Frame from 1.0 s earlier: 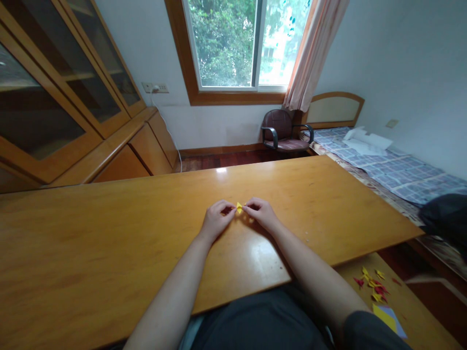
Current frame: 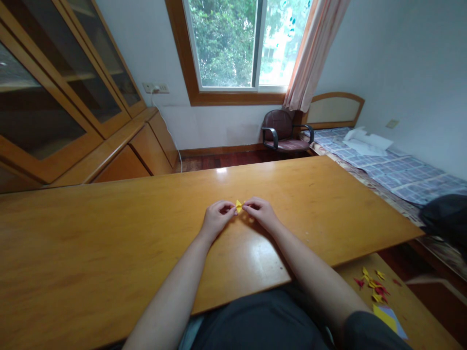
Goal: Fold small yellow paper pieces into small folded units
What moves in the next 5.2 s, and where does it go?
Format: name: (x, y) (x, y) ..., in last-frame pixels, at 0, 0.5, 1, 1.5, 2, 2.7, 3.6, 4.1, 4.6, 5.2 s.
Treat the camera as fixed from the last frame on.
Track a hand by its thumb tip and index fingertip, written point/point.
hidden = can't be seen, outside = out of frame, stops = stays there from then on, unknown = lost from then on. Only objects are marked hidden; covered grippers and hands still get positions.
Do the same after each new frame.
right hand: (244, 208)/(244, 209) (244, 208)/(243, 208) (246, 203)/(244, 202) (247, 203)/(245, 199) (245, 206)/(244, 204) stops

